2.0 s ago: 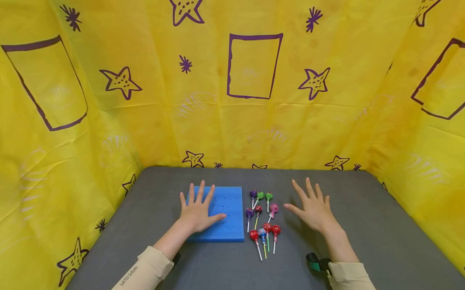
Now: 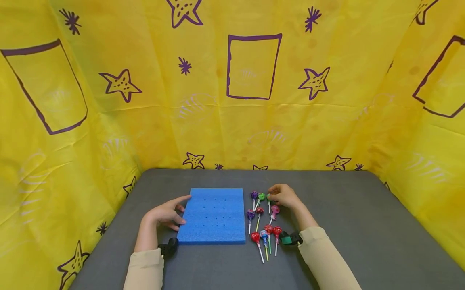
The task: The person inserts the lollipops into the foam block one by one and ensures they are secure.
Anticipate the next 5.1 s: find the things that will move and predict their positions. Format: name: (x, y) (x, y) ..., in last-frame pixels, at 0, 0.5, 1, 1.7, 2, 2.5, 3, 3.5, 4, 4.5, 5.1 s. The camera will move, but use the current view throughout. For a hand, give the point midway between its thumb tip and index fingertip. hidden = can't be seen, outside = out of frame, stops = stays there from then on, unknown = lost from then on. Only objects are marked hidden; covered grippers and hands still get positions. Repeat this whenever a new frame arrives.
green lollipop: (270, 201) (269, 202) (269, 199) (251, 190) (235, 188) (215, 188) (208, 188) (207, 189) stops
right hand: (267, 197) (267, 198) (267, 193) (248, 184) (231, 184) (213, 185) (205, 186) (204, 187) stops

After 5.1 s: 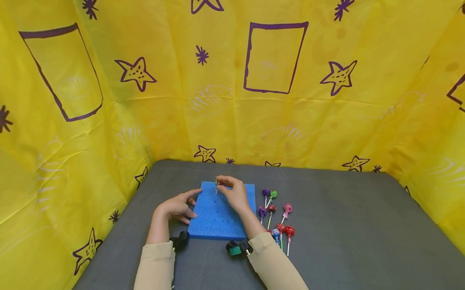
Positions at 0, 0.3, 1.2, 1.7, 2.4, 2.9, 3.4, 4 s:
right hand: (213, 182) (214, 183) (241, 177) (267, 181) (273, 191) (271, 194) (270, 194) (273, 188)

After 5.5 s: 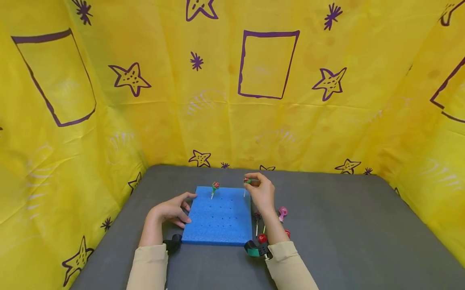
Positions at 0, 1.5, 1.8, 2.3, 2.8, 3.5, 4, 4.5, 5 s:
green lollipop: (247, 185) (227, 191) (228, 191) (225, 191) (224, 191) (222, 191) (224, 190) stops
right hand: (242, 181) (225, 187) (226, 187) (223, 189) (222, 189) (220, 189) (222, 188) (223, 188) (226, 187)

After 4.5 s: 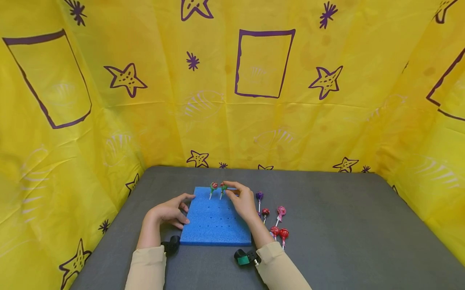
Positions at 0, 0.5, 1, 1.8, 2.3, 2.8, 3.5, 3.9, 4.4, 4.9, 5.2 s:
purple lollipop: (259, 199) (259, 199) hidden hidden (260, 198) (259, 198) (261, 196) (260, 191) (256, 188) (248, 188) (243, 188)
right hand: (221, 188) (224, 187) (243, 181) (254, 191) (255, 193) (256, 194) (256, 190) (257, 184) (253, 180) (246, 181) (242, 182)

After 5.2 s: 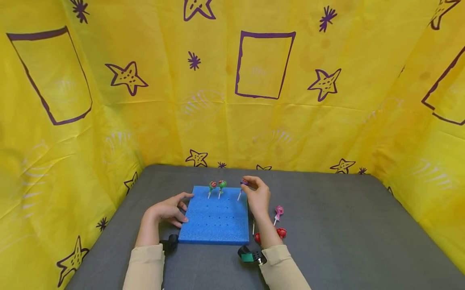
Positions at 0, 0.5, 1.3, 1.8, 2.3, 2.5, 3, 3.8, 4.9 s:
purple lollipop: (242, 188) (237, 188) (235, 189) (234, 190) (233, 191) (232, 191) stops
right hand: (241, 182) (235, 184) (233, 186) (233, 187) (230, 187) stops

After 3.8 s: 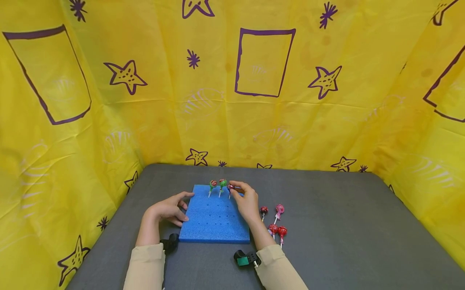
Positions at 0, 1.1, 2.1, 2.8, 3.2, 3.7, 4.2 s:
right hand: (227, 187) (228, 187) (260, 186) (279, 198) (281, 205) (277, 209) (276, 210)

